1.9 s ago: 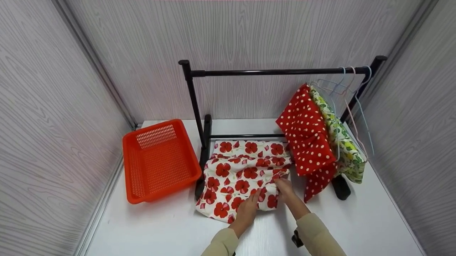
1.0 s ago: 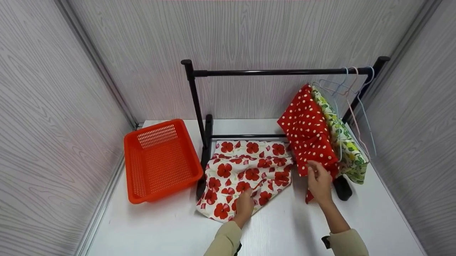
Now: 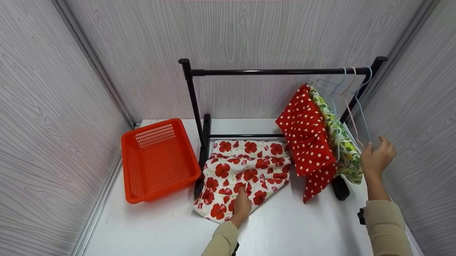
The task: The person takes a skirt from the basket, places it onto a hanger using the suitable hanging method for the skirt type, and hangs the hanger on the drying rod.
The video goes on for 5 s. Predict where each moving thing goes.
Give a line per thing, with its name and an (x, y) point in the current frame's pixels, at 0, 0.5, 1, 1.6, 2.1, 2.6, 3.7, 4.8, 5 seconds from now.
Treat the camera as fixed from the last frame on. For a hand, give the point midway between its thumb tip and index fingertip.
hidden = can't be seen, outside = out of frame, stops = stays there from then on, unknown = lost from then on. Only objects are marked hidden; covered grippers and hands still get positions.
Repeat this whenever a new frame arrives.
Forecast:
white skirt with red flowers: (241, 176) (241, 177) (240, 177) (240, 177) (240, 177) (241, 177) (239, 173) (235, 169) (234, 167)
light blue wire hanger: (358, 102) (359, 102) (360, 101) (369, 97) (378, 97) (386, 103) (407, 122) (319, 140) (318, 143)
left hand: (244, 189) (244, 191) (250, 189) (256, 198) (256, 197) (255, 194) (245, 185) (247, 172) (245, 171)
right hand: (372, 136) (361, 137) (363, 132) (369, 133) (373, 140) (379, 149) (392, 181) (328, 178) (324, 179)

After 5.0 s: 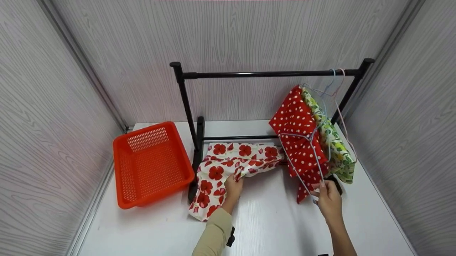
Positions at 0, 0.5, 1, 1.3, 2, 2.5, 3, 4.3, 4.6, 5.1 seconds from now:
light blue wire hanger: (309, 144) (306, 149) (304, 150) (297, 151) (291, 151) (293, 150) (292, 150) (271, 153) (263, 154) (257, 157)
left hand: (239, 173) (230, 165) (223, 163) (225, 163) (229, 171) (224, 174) (235, 180) (244, 174) (249, 171) unknown
right hand: (316, 179) (311, 181) (308, 182) (301, 182) (289, 179) (290, 177) (289, 175) (263, 179) (257, 184) (253, 184)

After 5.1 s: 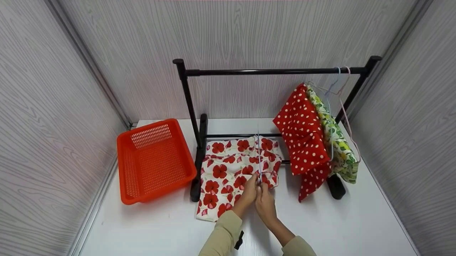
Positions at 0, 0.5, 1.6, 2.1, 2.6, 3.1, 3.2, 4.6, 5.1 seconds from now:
white skirt with red flowers: (235, 170) (235, 172) (236, 173) (239, 174) (251, 175) (250, 175) (250, 175) (240, 174) (240, 174)
light blue wire hanger: (259, 155) (263, 156) (257, 157) (250, 159) (243, 159) (244, 159) (243, 159) (250, 160) (249, 161)
right hand: (255, 182) (258, 182) (264, 181) (272, 187) (293, 188) (277, 188) (274, 186) (250, 178) unknown

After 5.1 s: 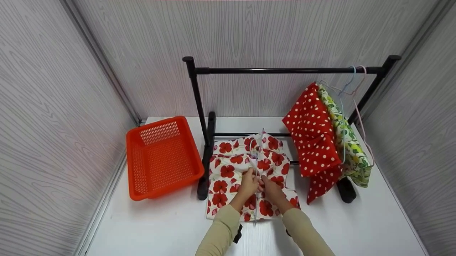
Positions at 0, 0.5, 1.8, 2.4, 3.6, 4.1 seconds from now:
white skirt with red flowers: (247, 174) (248, 173) (259, 176) (259, 176) (258, 178) (256, 179)
light blue wire hanger: (257, 161) (258, 162) (242, 164) (246, 161) (265, 158) (265, 153)
left hand: (256, 172) (256, 174) (244, 174) (248, 169) (248, 172) (242, 167)

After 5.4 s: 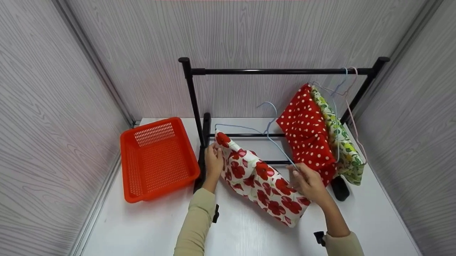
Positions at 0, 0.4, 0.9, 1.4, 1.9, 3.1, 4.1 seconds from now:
white skirt with red flowers: (259, 182) (256, 187) (255, 190) (257, 184) (266, 168) (281, 151) (292, 138)
light blue wire hanger: (266, 138) (262, 140) (263, 143) (266, 142) (277, 133) (300, 111) (316, 99)
left hand: (216, 144) (206, 139) (201, 138) (202, 142) (208, 159) (199, 180) (199, 180)
right hand: (287, 166) (287, 171) (290, 174) (292, 174) (297, 166) (309, 145) (315, 129)

